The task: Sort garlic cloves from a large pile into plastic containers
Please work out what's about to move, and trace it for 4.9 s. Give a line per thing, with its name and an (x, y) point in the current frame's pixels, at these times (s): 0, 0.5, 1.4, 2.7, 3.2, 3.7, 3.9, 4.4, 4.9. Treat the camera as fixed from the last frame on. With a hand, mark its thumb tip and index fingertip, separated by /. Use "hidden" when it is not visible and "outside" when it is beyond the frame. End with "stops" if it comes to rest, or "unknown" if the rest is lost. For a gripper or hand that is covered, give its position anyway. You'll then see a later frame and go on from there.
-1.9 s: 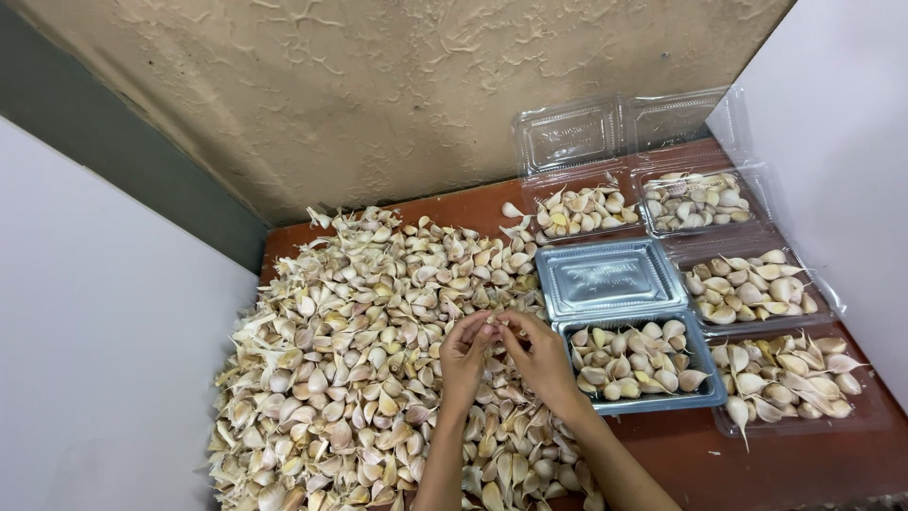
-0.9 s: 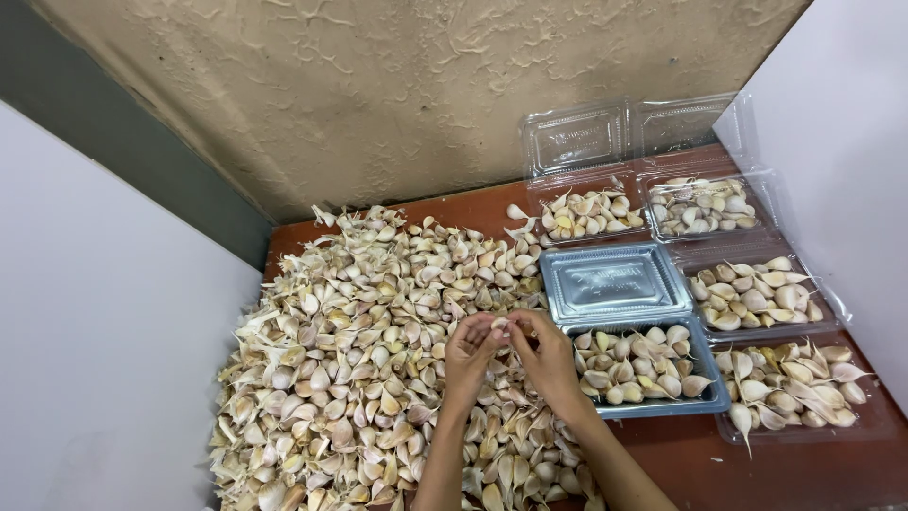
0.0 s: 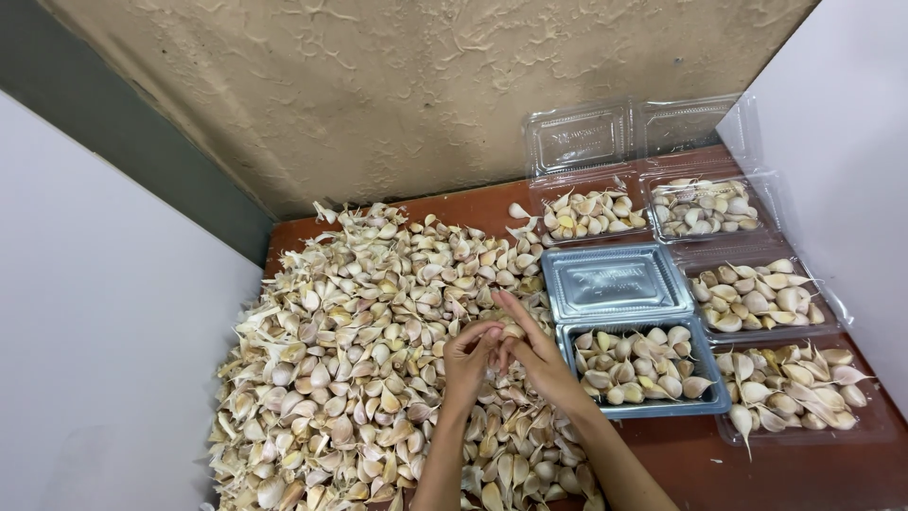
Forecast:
garlic clove: (508, 329) (505, 326) (494, 329) (492, 326) stops
left hand: (498, 333)/(504, 328) (495, 328)/(502, 320) (504, 331)/(505, 316) (481, 325)/(490, 316) (495, 328)/(489, 310) (503, 331)/(504, 314) (490, 327)/(504, 317) (474, 325)/(497, 322) (484, 328)/(500, 323)
right hand: (513, 342)/(502, 291) (510, 330)/(500, 294) (513, 331)/(502, 321) (502, 330)/(498, 318) (509, 327)/(504, 322) (516, 321)/(508, 319) (539, 311)/(530, 309) (494, 339)/(497, 322) (504, 332)/(506, 331)

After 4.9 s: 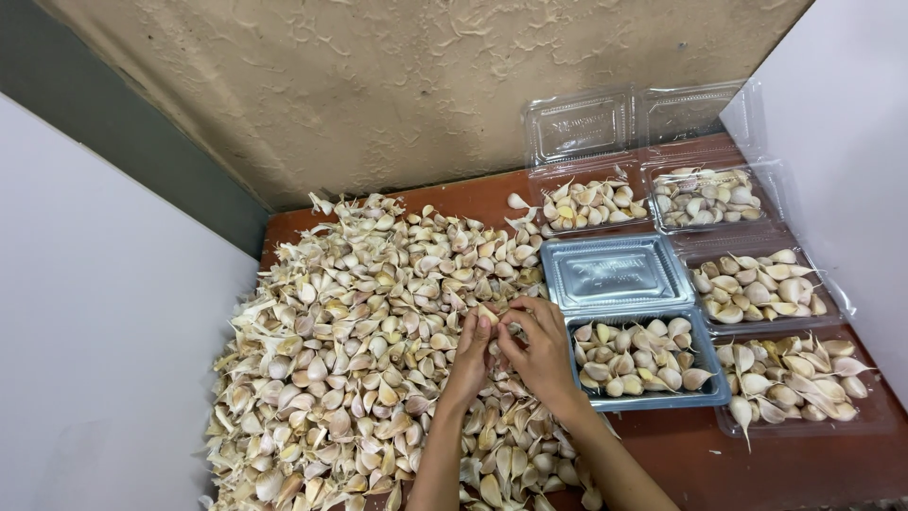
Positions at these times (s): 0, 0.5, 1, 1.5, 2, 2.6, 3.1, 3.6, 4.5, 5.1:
garlic clove: (487, 314) (482, 309) (491, 309) (502, 307) (588, 326) hidden hidden hidden hidden hidden
left hand: (482, 321)/(498, 316) (481, 318)/(492, 310) (490, 318)/(503, 301) (490, 320)/(498, 301) (547, 350)/(557, 317) (585, 362)/(600, 328) (494, 338)/(501, 327) (495, 348)/(498, 321) (505, 325)/(507, 314) (509, 326)/(507, 313)
right hand: (502, 325)/(504, 324) (510, 332)/(513, 332) (504, 323)/(503, 316) (504, 322)/(504, 298) (595, 333)/(582, 321) (681, 337)/(671, 325) (510, 353)/(500, 347) (511, 352)/(500, 343) (520, 331)/(507, 317) (511, 332)/(506, 316)

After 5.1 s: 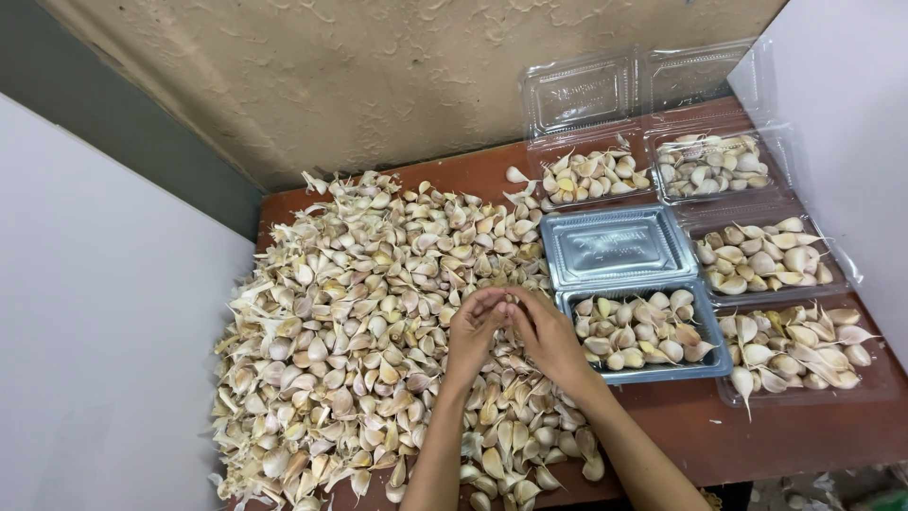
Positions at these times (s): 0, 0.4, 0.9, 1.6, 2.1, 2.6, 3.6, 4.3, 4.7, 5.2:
right hand: (508, 310)/(503, 293) (516, 307)/(510, 284) (515, 310)/(506, 295) (517, 312)/(517, 313) (511, 312)/(510, 295) (515, 303)/(504, 285) (506, 319)/(500, 295) (521, 305)/(509, 286) stops

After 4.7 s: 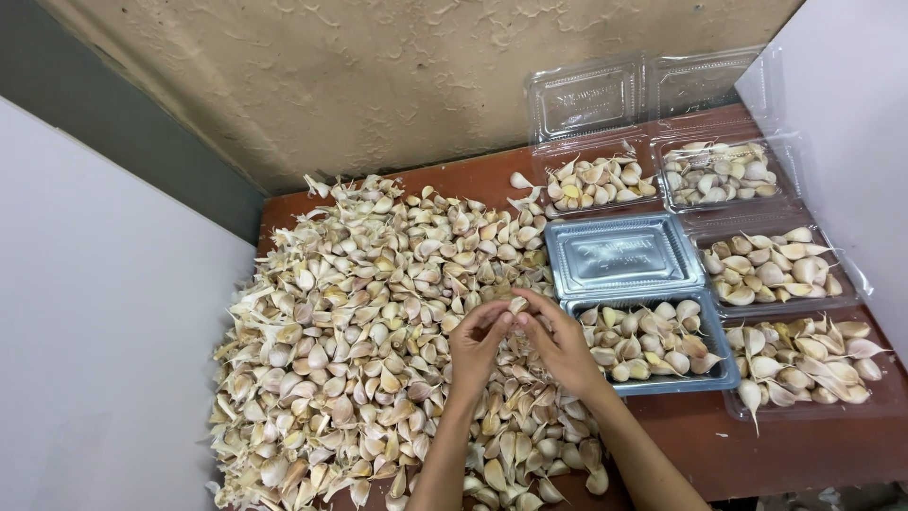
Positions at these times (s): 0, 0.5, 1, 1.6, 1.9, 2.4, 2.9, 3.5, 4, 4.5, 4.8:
garlic clove: (518, 305) (516, 310) (515, 311) (552, 302) (546, 299) (538, 296) (522, 312) (521, 313) (524, 310) (517, 313) (514, 311)
left hand: (512, 316)/(509, 300) (514, 317)/(511, 305) (504, 311)/(507, 310) (498, 316)/(498, 301) (509, 341)/(510, 321) (502, 314)/(504, 308) (514, 319)/(513, 311) (488, 307)/(487, 298) (494, 329)/(500, 288) (519, 324)/(516, 303) (511, 317)/(510, 305)
right hand: (520, 317)/(510, 290) (516, 327)/(511, 291) (514, 321)/(509, 296) (554, 318)/(536, 287) (547, 303)/(533, 283) (541, 305)/(530, 283) (532, 311)/(509, 293) (532, 314)/(511, 297) (531, 305)/(514, 295) (523, 312)/(513, 299) (521, 312)/(516, 303)

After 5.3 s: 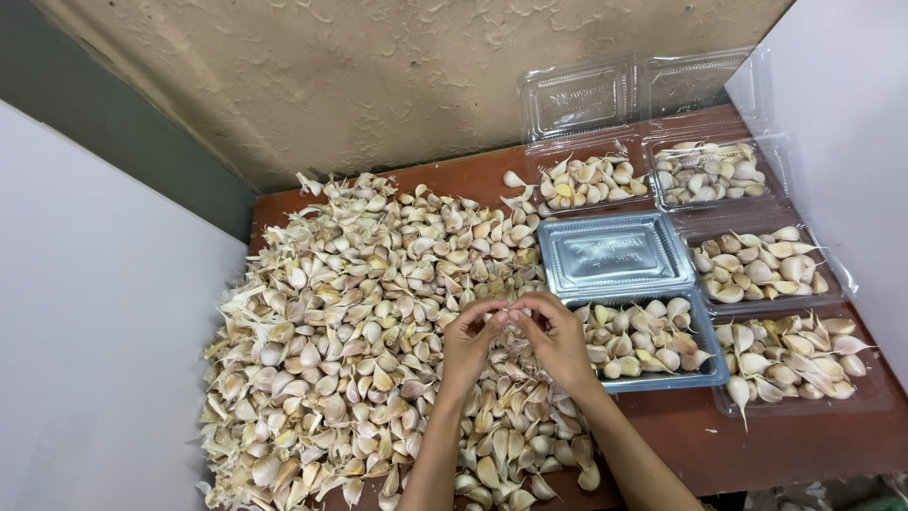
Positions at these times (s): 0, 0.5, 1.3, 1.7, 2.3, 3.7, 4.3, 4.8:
garlic clove: (511, 311) (512, 310) (513, 312) (527, 307) (694, 307) hidden hidden hidden
garlic clove: hidden hidden hidden hidden hidden hidden (495, 337) (488, 319)
left hand: (507, 316)/(504, 303) (515, 315)/(508, 299) (512, 318)/(507, 305) (507, 318)/(500, 288) (584, 356)/(588, 338) (493, 390)/(503, 332) (482, 333)/(500, 310) (479, 312)/(490, 303)
right hand: (510, 313)/(508, 309) (518, 306)/(514, 310) (518, 308)/(510, 308) (525, 303)/(521, 299) (706, 305)/(710, 299) (504, 371)/(495, 350) (514, 327)/(499, 321) (525, 304)/(504, 295)

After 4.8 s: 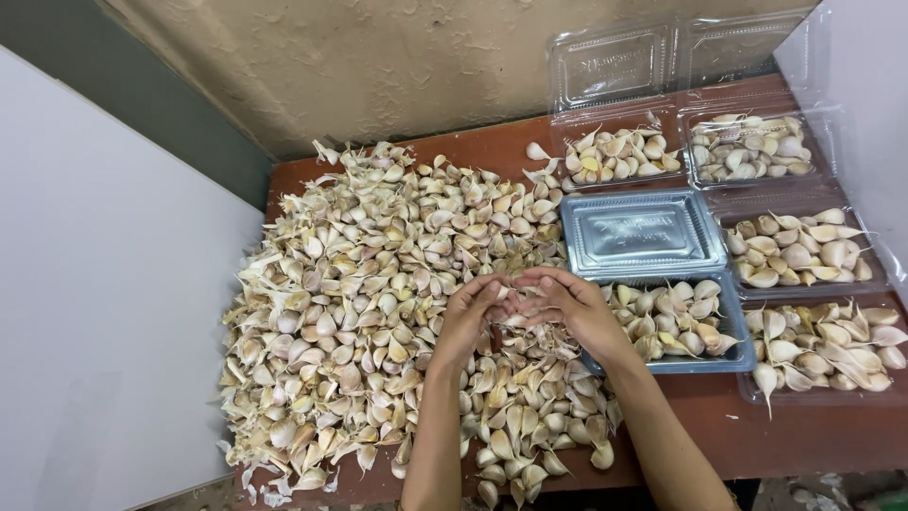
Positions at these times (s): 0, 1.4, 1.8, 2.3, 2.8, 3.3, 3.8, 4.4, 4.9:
garlic clove: (504, 294) (521, 294) (518, 289) (513, 284) (525, 284) (527, 285) stops
left hand: (495, 286)/(506, 277) (512, 301)/(525, 279) (507, 300)/(520, 268) (496, 278)/(507, 271) (507, 281)/(515, 277) (518, 291)/(515, 287) (499, 284)/(497, 270) (526, 295)/(530, 287) (519, 292)/(522, 288)
right hand: (543, 279)/(521, 270) (528, 293)/(520, 274) (558, 283)/(543, 275) (528, 288)/(520, 276) (526, 301)/(522, 273) (525, 300)/(524, 275) (523, 301)/(522, 276) (535, 299)/(533, 279) (537, 302)/(532, 280)

